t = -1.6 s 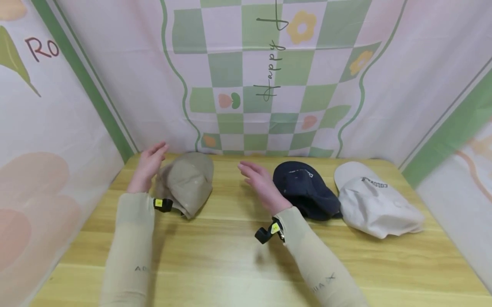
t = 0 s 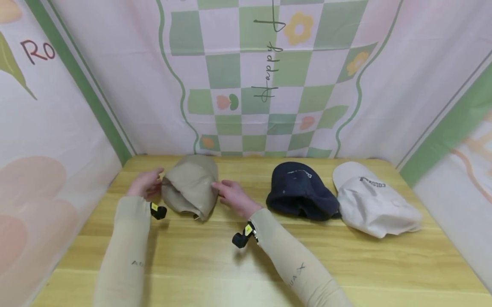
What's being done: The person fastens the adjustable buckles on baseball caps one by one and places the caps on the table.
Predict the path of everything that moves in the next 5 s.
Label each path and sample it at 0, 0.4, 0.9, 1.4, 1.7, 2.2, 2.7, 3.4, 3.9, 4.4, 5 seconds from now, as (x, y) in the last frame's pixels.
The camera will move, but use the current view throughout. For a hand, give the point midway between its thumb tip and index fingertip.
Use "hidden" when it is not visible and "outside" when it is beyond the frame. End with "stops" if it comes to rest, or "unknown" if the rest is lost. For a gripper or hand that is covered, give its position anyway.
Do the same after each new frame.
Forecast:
khaki baseball cap: (191, 185) (193, 185) (194, 182) (199, 175) (202, 172) (214, 165) (222, 162) (232, 154) (238, 153) (240, 155) (241, 159)
left hand: (172, 172) (180, 179) (181, 172) (184, 161) (187, 158) (197, 158) (201, 158) (222, 166) (217, 157) (218, 158) (222, 161)
right hand: (228, 183) (229, 183) (233, 181) (233, 175) (235, 172) (243, 166) (252, 162) (264, 157) (271, 158) (273, 162) (270, 167)

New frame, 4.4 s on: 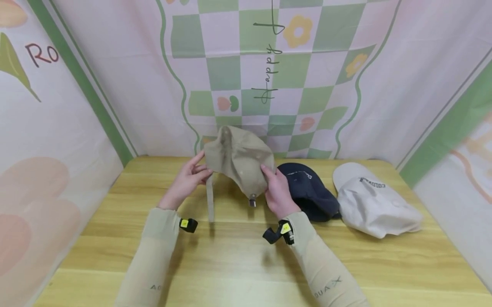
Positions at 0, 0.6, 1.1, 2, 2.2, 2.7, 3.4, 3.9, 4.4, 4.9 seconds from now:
left hand: (218, 159) (222, 162) (224, 172) (224, 166) (224, 165) (223, 164) (229, 163) (232, 164) (238, 166) (242, 169)
right hand: (273, 162) (270, 167) (265, 176) (268, 183) (272, 184) (270, 182) stops

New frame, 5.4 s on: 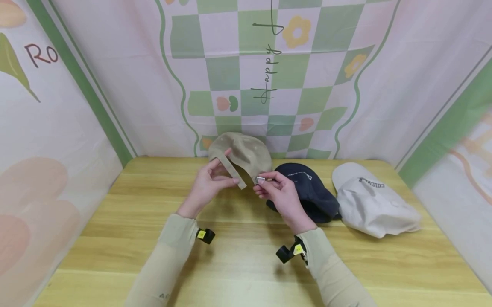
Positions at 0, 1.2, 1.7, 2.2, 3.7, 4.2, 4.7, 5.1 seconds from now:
left hand: (245, 167) (251, 176) (253, 176) (254, 177) (259, 177) stops

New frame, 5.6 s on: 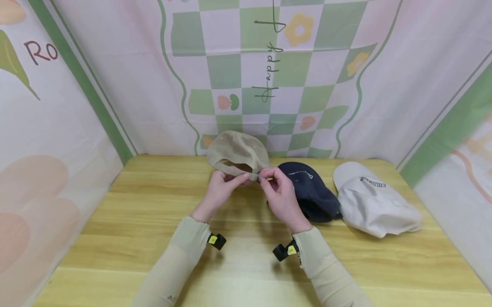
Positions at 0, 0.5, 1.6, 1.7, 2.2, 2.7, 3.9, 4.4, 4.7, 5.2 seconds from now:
left hand: (258, 174) (257, 171) (251, 167) (252, 168) (247, 163) (238, 159) (242, 162) stops

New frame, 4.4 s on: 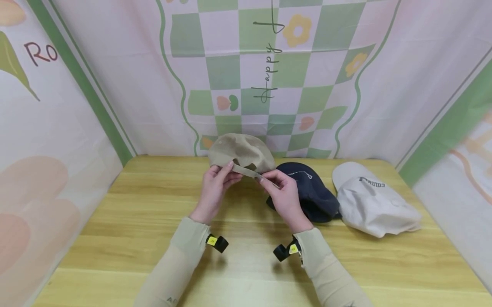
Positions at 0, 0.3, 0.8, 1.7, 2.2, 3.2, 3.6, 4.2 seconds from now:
left hand: (244, 163) (241, 162) (241, 164) (243, 163) (245, 164) (235, 158) (221, 156) (221, 158)
right hand: (270, 178) (273, 179) (275, 180) (254, 190) (264, 174) (268, 168) (265, 175) (264, 182)

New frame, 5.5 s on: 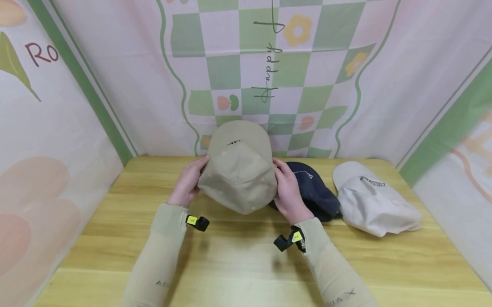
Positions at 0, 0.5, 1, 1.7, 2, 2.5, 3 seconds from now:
khaki baseball cap: (239, 167) (238, 167) (240, 168) (236, 173) (238, 177) (239, 184) (236, 186)
left hand: (221, 160) (218, 155) (222, 157) (220, 161) (226, 173) (228, 174) (223, 174)
right hand: (281, 161) (281, 160) (280, 160) (273, 167) (273, 171) (268, 176) (264, 178)

